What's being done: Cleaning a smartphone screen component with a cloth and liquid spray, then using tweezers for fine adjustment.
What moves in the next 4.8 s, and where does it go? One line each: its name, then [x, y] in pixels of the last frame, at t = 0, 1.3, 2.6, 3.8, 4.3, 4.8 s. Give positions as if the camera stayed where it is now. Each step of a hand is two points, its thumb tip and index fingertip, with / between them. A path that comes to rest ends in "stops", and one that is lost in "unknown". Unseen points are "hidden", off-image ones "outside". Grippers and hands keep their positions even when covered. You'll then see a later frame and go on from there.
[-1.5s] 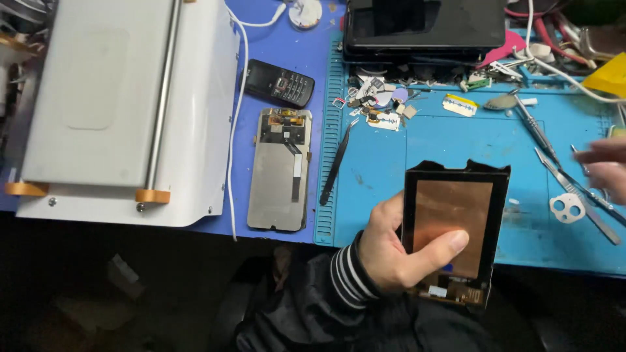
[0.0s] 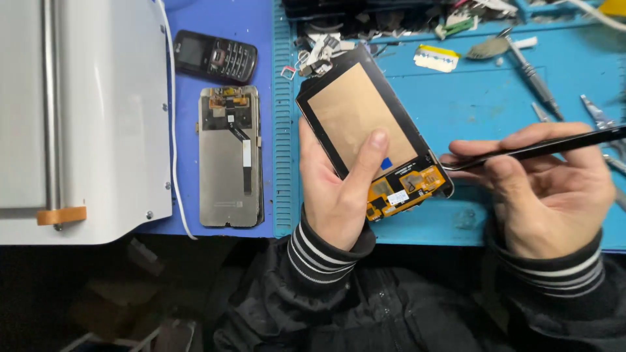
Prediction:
copper-backed smartphone screen panel: [370, 135] [379, 140] [401, 151] [398, 148] [397, 147] [394, 144]
black curved tweezers: [538, 150] [497, 162] [527, 162] [527, 150] [523, 139] [516, 156]
left hand: [380, 138]/[348, 93] [396, 153]/[365, 98] [415, 171]/[392, 104] [410, 164]/[389, 102] [410, 160]/[387, 102] [411, 159]/[385, 103]
right hand: [496, 159]/[518, 141] [510, 176]/[527, 155] [469, 188]/[462, 176] [499, 147]/[518, 128] [526, 148]/[546, 126] [513, 157]/[531, 151]

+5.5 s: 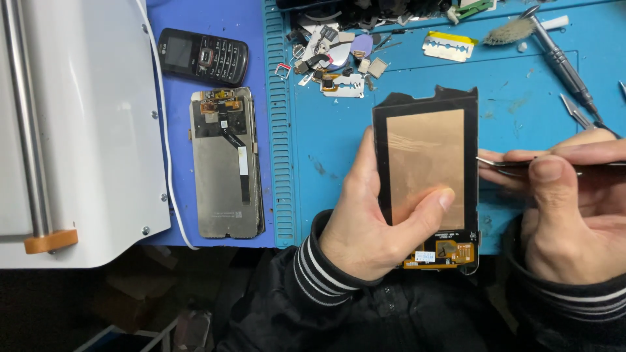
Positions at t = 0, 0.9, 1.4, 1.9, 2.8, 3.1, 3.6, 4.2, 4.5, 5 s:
copper-backed smartphone screen panel: [426, 180] [424, 169] [418, 180] [425, 196] [425, 203] [419, 194] [425, 197] [418, 194] [418, 194] [402, 179]
black curved tweezers: [560, 168] [566, 169] [559, 175] [565, 163] [565, 164] [568, 167] [560, 171] [558, 176] [568, 170] [534, 175]
left hand: [442, 198]/[423, 121] [438, 188]/[421, 120] [425, 173]/[432, 158] [432, 179]/[430, 131] [432, 182]/[429, 133] [428, 175]/[425, 132] [433, 179]/[429, 136] [426, 175]/[411, 133] [425, 175]/[408, 132] [400, 160]/[377, 117]
right hand: [546, 156]/[568, 153] [558, 154]/[579, 150] [538, 166]/[564, 157] [555, 149]/[572, 143] [549, 153]/[571, 146] [558, 153]/[577, 147] [536, 159]/[561, 153] [535, 160]/[570, 158] [545, 153]/[576, 150] [472, 172]/[483, 160]

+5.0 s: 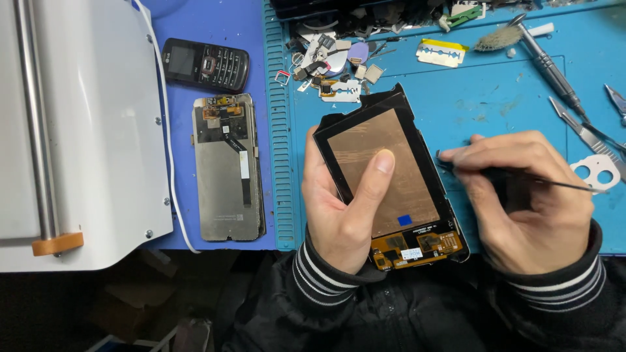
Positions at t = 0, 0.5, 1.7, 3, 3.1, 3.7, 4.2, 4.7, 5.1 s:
copper-backed smartphone screen panel: [389, 181] [390, 182] [378, 182] [381, 182] [388, 184] [415, 198] [415, 199] [418, 203] [424, 207]
black curved tweezers: [518, 174] [544, 159] [512, 142] [567, 166] [558, 166] [549, 149] [546, 157] [550, 155] [558, 152]
left hand: [386, 163]/[364, 122] [386, 164]/[363, 122] [367, 162]/[348, 125] [376, 163]/[353, 118] [384, 164]/[364, 123] [419, 178]/[386, 106] [423, 183]/[392, 109] [429, 190]/[402, 120] [432, 193]/[411, 123]
right hand: [460, 173]/[469, 161] [511, 154]/[533, 139] [468, 162]/[465, 143] outside/[595, 112] [620, 145]/[586, 121] [516, 147]/[551, 130] [515, 149]/[550, 136] [515, 144]/[550, 136] [523, 138]/[554, 132]

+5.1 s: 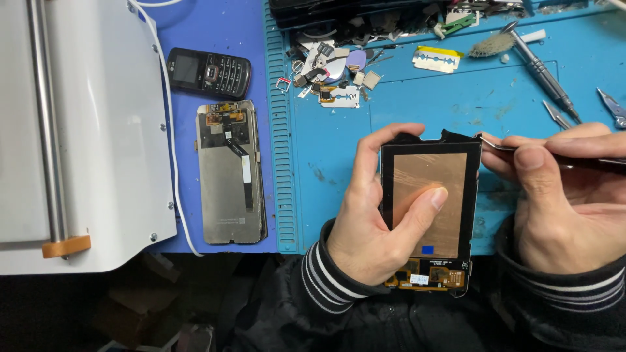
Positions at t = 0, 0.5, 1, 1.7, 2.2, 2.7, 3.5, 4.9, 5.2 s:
copper-backed smartphone screen panel: [428, 212] [378, 172] [356, 165] [381, 156] [367, 154] [362, 153] [347, 148] stops
black curved tweezers: [562, 159] [544, 163] [494, 187] [526, 175] [528, 168] [528, 167] [532, 163] [540, 167] [549, 165]
left hand: [436, 199]/[416, 128] [361, 152]/[316, 95] [333, 150]/[287, 104] [392, 191]/[380, 134] [404, 193]/[384, 130] [399, 191]/[371, 127] [394, 179]/[380, 139] [388, 181]/[370, 136] [387, 183]/[368, 137]
right hand: [527, 144]/[559, 139] [506, 154]/[528, 138] [451, 192]/[439, 196] [494, 167]/[479, 191] [490, 162]/[472, 173] [472, 168]/[465, 167] [483, 157]/[485, 167] [472, 170]/[486, 170] [498, 153]/[491, 165]

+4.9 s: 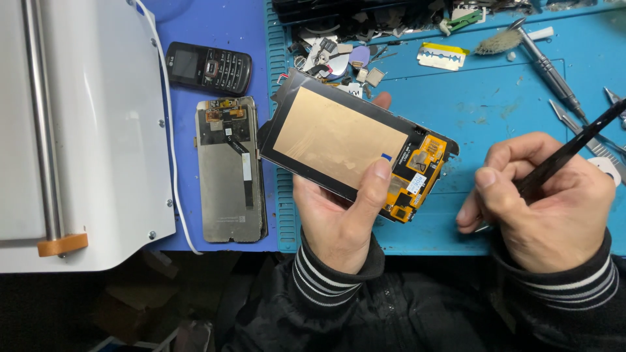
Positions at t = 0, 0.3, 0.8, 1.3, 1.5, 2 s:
black curved tweezers: [550, 168] [560, 167] [553, 164] [557, 160] [561, 160] [548, 179]
right hand: [479, 170]/[494, 171] [507, 154]/[499, 166] [509, 151]/[498, 169] [534, 147]/[516, 152] [550, 152]/[542, 156] [495, 165]/[508, 152]

